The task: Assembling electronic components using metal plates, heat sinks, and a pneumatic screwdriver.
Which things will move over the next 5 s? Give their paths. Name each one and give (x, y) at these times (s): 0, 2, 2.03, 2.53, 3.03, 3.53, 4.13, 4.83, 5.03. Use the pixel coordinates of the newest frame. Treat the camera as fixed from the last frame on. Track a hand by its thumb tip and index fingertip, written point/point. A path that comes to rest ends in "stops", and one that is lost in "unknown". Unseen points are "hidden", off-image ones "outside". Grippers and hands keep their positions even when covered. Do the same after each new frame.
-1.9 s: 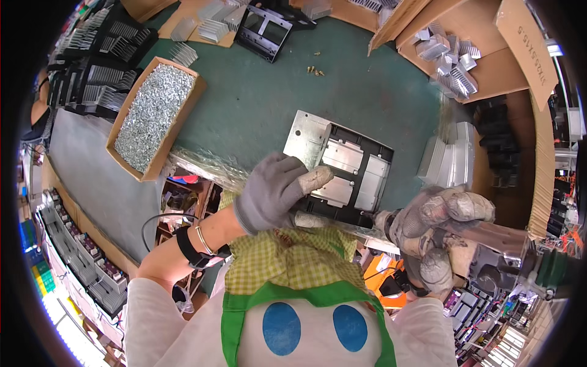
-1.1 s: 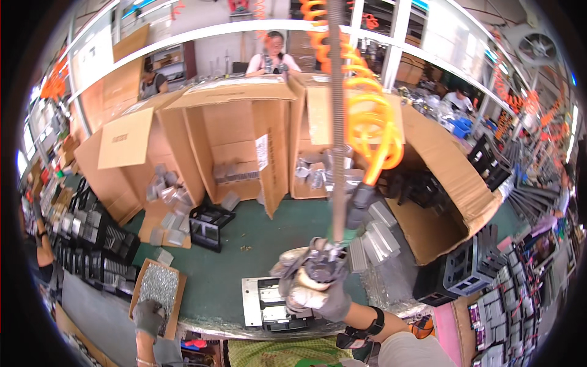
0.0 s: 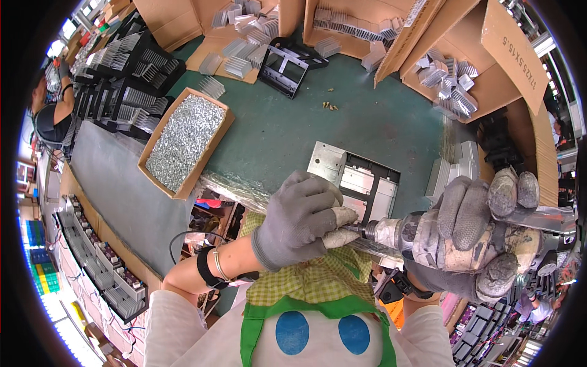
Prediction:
pneumatic screwdriver: (454, 240) (440, 107) (429, 105) (398, 89) (398, 89) (375, 86) (447, 159) (468, 215) (467, 216)
black plastic frame with heat sinks: (365, 195) (365, 195) (365, 195) (361, 198) (339, 231) (345, 238) stops
long aluminium heat sink: hidden hidden hidden (438, 177) (350, 202) (362, 198) stops
left hand: (352, 238)/(351, 216) (350, 251)/(381, 210) (353, 252)/(392, 221) (338, 162)/(330, 156) (306, 234)/(299, 175) (315, 113)/(315, 102) (340, 179)/(343, 145) (364, 200)/(370, 159) (366, 204)/(385, 168)
right hand: (492, 284)/(520, 182) (433, 113)/(428, 107) (424, 111)/(425, 104) (431, 190)/(458, 177) (322, 190)/(313, 180) (382, 88)/(385, 71) (482, 148)/(480, 90) (508, 245)/(529, 147) (511, 236)/(521, 147)

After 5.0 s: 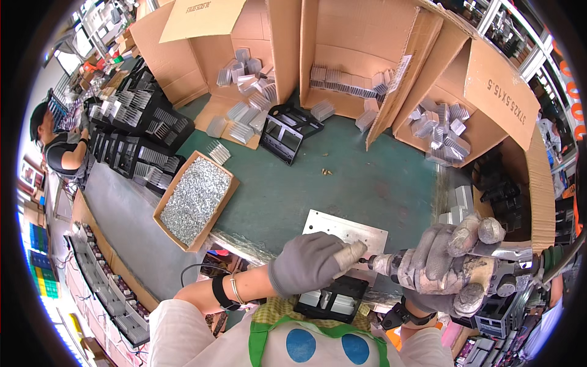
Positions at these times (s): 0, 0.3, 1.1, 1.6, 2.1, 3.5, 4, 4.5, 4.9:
pneumatic screwdriver: (445, 272) (456, 283) (465, 292) (449, 287) (444, 284) (454, 246) (443, 248) (432, 277) (395, 264)
black plastic frame with heat sinks: (332, 297) (334, 298) (344, 283) (341, 288) stops
left hand: (350, 267)/(363, 239) (353, 300)/(365, 259) (353, 277)/(360, 243) (350, 289)/(352, 257) (343, 283)/(350, 264) (325, 185)/(326, 176) (330, 217)/(335, 230) (345, 256)/(342, 241) (331, 282)/(332, 257)
right hand: (465, 302)/(485, 221) (479, 308)/(493, 239) (492, 312)/(502, 255) (465, 312)/(480, 252) (446, 318)/(462, 242) (467, 256)/(468, 196) (470, 290)/(486, 191) (452, 334)/(474, 249) (421, 291)/(421, 199)

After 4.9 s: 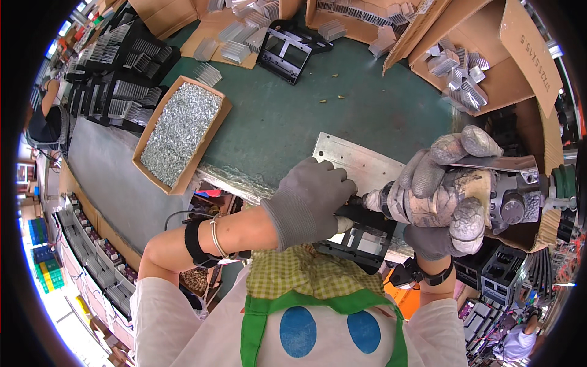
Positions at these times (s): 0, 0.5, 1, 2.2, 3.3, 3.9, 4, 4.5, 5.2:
pneumatic screwdriver: (454, 197) (440, 175) (432, 213) (468, 177) (446, 82) (435, 80) stops
black plastic frame with heat sinks: (358, 235) (357, 233) (359, 231) (353, 230) (93, 160) stops
finned aluminium heat sink: (208, 74) (208, 74) (208, 74) (208, 74) (202, 83) (262, 119) (289, 151) (344, 178) (350, 208)
small aluminium heat sink: hidden hidden hidden hidden hidden hidden (339, 19) (394, 191) (380, 174)
left hand: (343, 223)/(343, 192) (346, 217)/(337, 193) (351, 223)/(336, 192) (345, 218)/(345, 197) (216, 83)/(201, 68) (239, 100)/(280, 109) (273, 157)/(305, 145) (344, 201)/(344, 160) (326, 220)/(333, 195)
right hand: (496, 234)/(486, 115) (449, 191)/(428, 162) (455, 215)/(419, 134) (473, 175)/(465, 117) (443, 84)/(457, 97) (334, 45)/(318, 23) (333, 50)/(324, 27) (391, 200)/(405, 190) (380, 149)/(386, 144)

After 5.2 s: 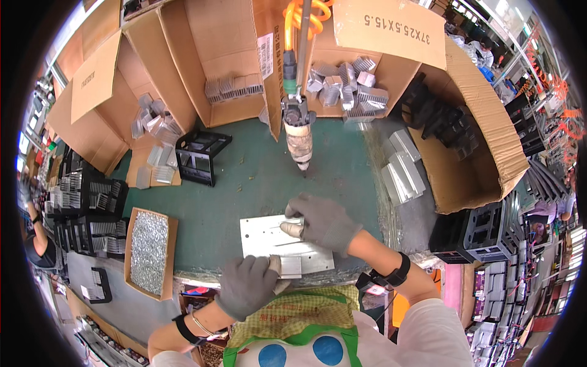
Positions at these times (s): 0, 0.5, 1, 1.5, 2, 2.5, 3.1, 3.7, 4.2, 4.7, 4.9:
pneumatic screwdriver: (297, 133) (297, 133) (297, 133) (297, 133) (297, 133) (297, 133) (297, 133) (297, 133) (297, 133) (297, 133) (313, 123)
black plastic frame: hidden hidden hidden hidden (448, 123) (340, 227) (283, 256) (309, 250) (310, 250) (286, 250) (286, 250)
long finned aluminium heat sink: hidden (363, 97) (325, 207) (315, 246) stops
left hand: (281, 282)/(273, 262) (272, 269)/(262, 248) (282, 237)/(275, 212) (278, 245)/(278, 225) (280, 249)/(280, 230) (260, 217)/(268, 191) (260, 251)/(249, 211) (288, 248)/(269, 212) (292, 250)/(274, 215) (218, 245)/(204, 220) (168, 251)/(167, 239)
right hand: (295, 209)/(302, 200) (338, 109)/(355, 99) (347, 203)/(340, 205) (317, 234)/(333, 235) (432, 123)/(440, 113) (369, 269)/(370, 259) (327, 299)/(320, 289) (332, 242)/(347, 210) (334, 223)/(339, 202) (323, 156)/(341, 123) (316, 120)/(318, 98)

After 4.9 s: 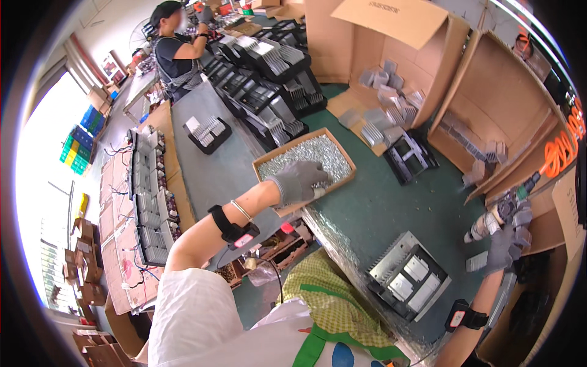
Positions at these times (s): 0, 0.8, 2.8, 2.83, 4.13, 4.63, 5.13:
pneumatic screwdriver: (493, 218) (493, 268) (483, 271) (484, 270) (493, 292) (497, 288) (493, 277)
left hand: (318, 184)/(326, 176) (375, 215)/(380, 209) (382, 307)/(422, 266) (382, 307)/(422, 265) (418, 294)/(425, 283) (394, 305)/(430, 262) (390, 309)/(425, 261)
right hand: (490, 216)/(502, 202) (481, 276)/(490, 241) (486, 315)/(513, 255) (487, 314)/(514, 253) (503, 343)/(528, 289) (508, 301)/(515, 267) (508, 288)/(505, 253)

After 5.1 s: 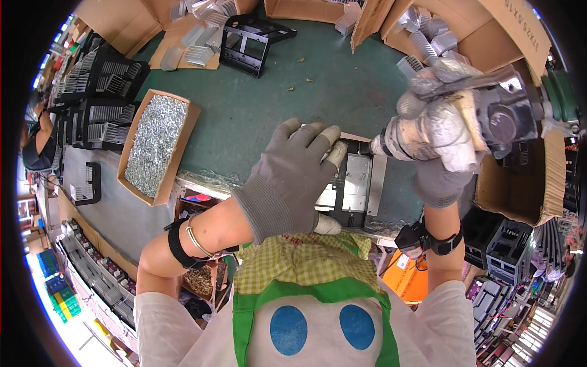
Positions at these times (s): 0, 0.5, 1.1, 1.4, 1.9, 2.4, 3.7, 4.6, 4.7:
pneumatic screwdriver: (449, 127) (455, 166) (480, 218) (475, 224) (435, 188) (430, 178) (485, 224) (445, 193) (441, 188)
left hand: (333, 224)/(338, 144) (340, 218)/(340, 145) (353, 202)/(355, 186) (351, 211)/(353, 191) (310, 218)/(327, 143) (317, 220)/(326, 148) (342, 199)/(344, 182) (317, 228)/(333, 146) (313, 219)/(332, 148)
right hand: (482, 131)/(449, 84) (484, 163)/(483, 92) (546, 268)/(557, 167) (524, 279)/(553, 171) (481, 215)/(473, 88) (392, 152)/(360, 137) (494, 236)/(475, 169) (483, 200)/(487, 119) (471, 178)/(468, 127)

